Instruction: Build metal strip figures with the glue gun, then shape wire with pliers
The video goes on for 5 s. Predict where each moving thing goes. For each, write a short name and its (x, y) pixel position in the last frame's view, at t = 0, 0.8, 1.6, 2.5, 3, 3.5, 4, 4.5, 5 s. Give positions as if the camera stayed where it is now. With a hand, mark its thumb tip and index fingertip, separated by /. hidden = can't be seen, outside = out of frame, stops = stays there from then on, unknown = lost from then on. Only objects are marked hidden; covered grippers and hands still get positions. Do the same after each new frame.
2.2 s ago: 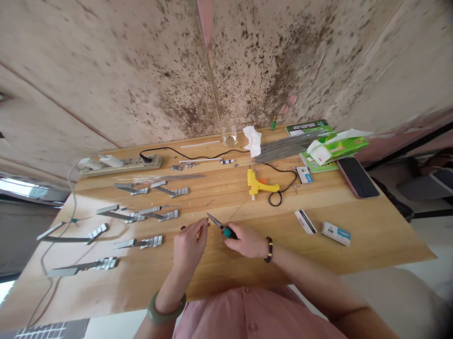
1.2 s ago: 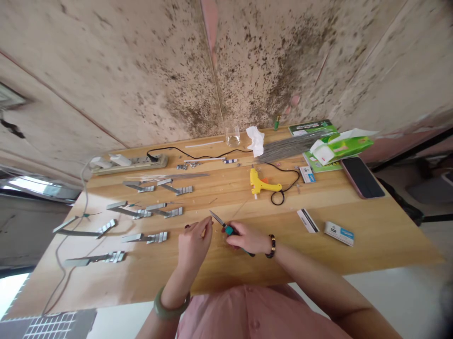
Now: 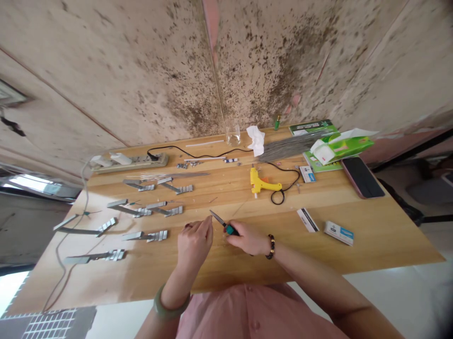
teal-handled needle-nose pliers: (229, 229) (230, 227) (229, 231) (235, 214) (232, 216) (226, 230) (228, 227) stops
short thin wire piece: (212, 216) (211, 220) (212, 218) (221, 211) (214, 214) (201, 208) (203, 207) (210, 209) (211, 209)
left hand: (209, 222)/(212, 218) (211, 222)/(213, 220) (212, 221)/(214, 220) (222, 212)/(225, 215) (215, 210)/(218, 215) (197, 206)/(200, 205) (199, 208)/(199, 209) (206, 211)/(205, 212) (209, 211)/(208, 212)
right hand: (228, 238)/(227, 236) (228, 236)/(221, 233) (227, 241)/(224, 238) (235, 223)/(224, 210) (232, 226)/(224, 213) (226, 237)/(218, 232) (223, 235)/(220, 225) (220, 234)/(220, 228) (221, 232)/(222, 228)

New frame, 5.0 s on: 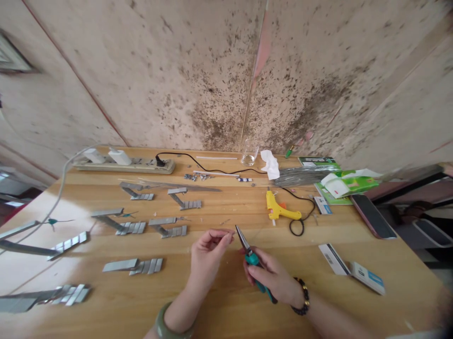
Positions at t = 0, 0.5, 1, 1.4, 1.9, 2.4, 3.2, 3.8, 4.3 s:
left hand: (232, 235)/(228, 236) (230, 234)/(226, 236) (229, 235)/(227, 236) (228, 234)/(225, 236) (229, 235)/(226, 236) (230, 235)/(227, 236) (223, 227)/(220, 230) (233, 234)/(235, 229) (234, 234)/(236, 227)
right hand: (247, 267)/(242, 259) (246, 265)/(243, 259) (247, 264)/(245, 259) (247, 265)/(245, 259) (247, 264)/(244, 258) (248, 263)/(243, 258) (250, 262)/(243, 254) (253, 263)/(244, 249) (250, 270)/(241, 257)

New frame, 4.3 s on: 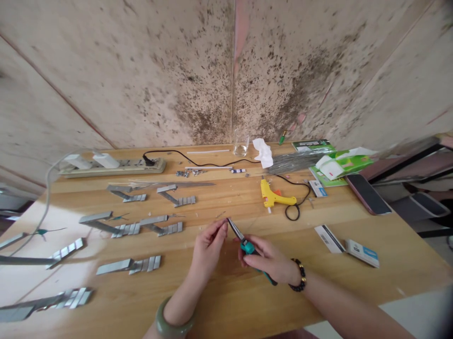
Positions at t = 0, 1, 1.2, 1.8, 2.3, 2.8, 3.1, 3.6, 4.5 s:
short thin wire piece: (227, 221) (227, 220) (227, 221) (225, 223) (225, 221) (226, 221) (226, 221) (226, 223) (223, 230)
left hand: (228, 226)/(230, 219) (223, 229)/(229, 217) (224, 229)/(229, 223) (223, 224)/(226, 228) (222, 225)/(225, 223) (223, 229)/(226, 223) (222, 230)/(226, 224) (222, 228)/(226, 229) (219, 232)/(221, 240)

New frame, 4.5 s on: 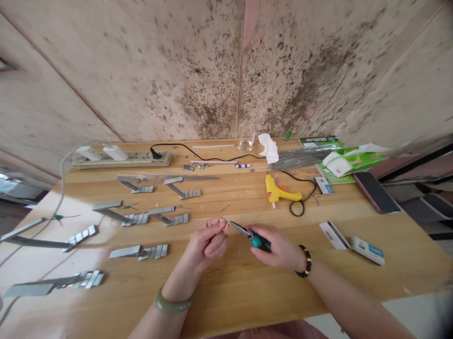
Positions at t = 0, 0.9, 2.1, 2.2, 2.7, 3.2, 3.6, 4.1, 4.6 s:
teal-handled needle-nose pliers: (256, 239) (255, 238) (255, 237) (255, 237) (257, 236) (258, 229) (258, 230) (257, 232) (255, 236)
short thin wire piece: (228, 222) (228, 217) (230, 218) (230, 218) (230, 218) (230, 210) (229, 212) (231, 210) (230, 216)
left hand: (224, 223)/(226, 231) (224, 223)/(227, 221) (224, 219)/(229, 225) (224, 219)/(229, 226) (225, 218)/(230, 225) (224, 222)/(229, 214) (224, 220)/(227, 215) (226, 220)/(228, 213) (227, 221)/(228, 221)
right hand: (253, 249)/(243, 230) (253, 249)/(244, 229) (253, 247)/(243, 228) (253, 247)/(243, 228) (254, 246)/(245, 229) (254, 240)/(246, 229) (255, 241)/(247, 233) (255, 243)/(248, 236) (253, 247)/(249, 244)

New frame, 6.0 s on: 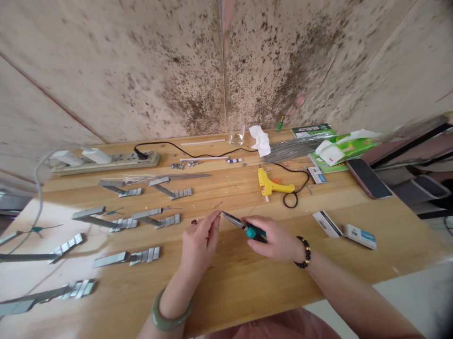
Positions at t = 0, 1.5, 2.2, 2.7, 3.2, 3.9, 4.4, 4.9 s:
left hand: (217, 221)/(221, 214) (216, 225)/(223, 227) (217, 224)/(221, 218) (217, 223)/(220, 217) (216, 222)/(220, 217) (218, 223)/(221, 219) (218, 220)/(217, 215) (214, 221)/(217, 221)
right hand: (248, 242)/(237, 223) (251, 252)/(236, 235) (247, 247)/(235, 230) (247, 246)/(235, 230) (247, 244)/(236, 226) (247, 244)/(236, 226) (249, 235)/(240, 221) (248, 235)/(240, 222)

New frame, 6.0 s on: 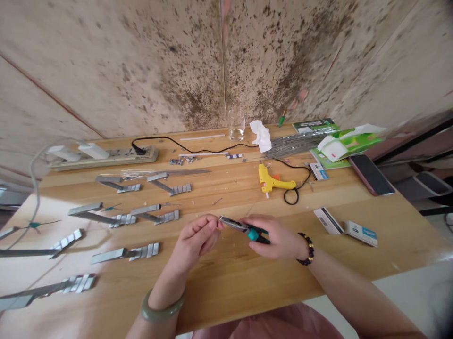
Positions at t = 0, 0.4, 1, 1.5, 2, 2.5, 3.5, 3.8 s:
left hand: (213, 222)/(222, 230) (211, 220)/(220, 226) (217, 222)/(223, 219) (216, 223)/(222, 219) (216, 224)/(223, 226) (216, 226)/(223, 227) (215, 222)/(221, 213) (216, 222)/(222, 214)

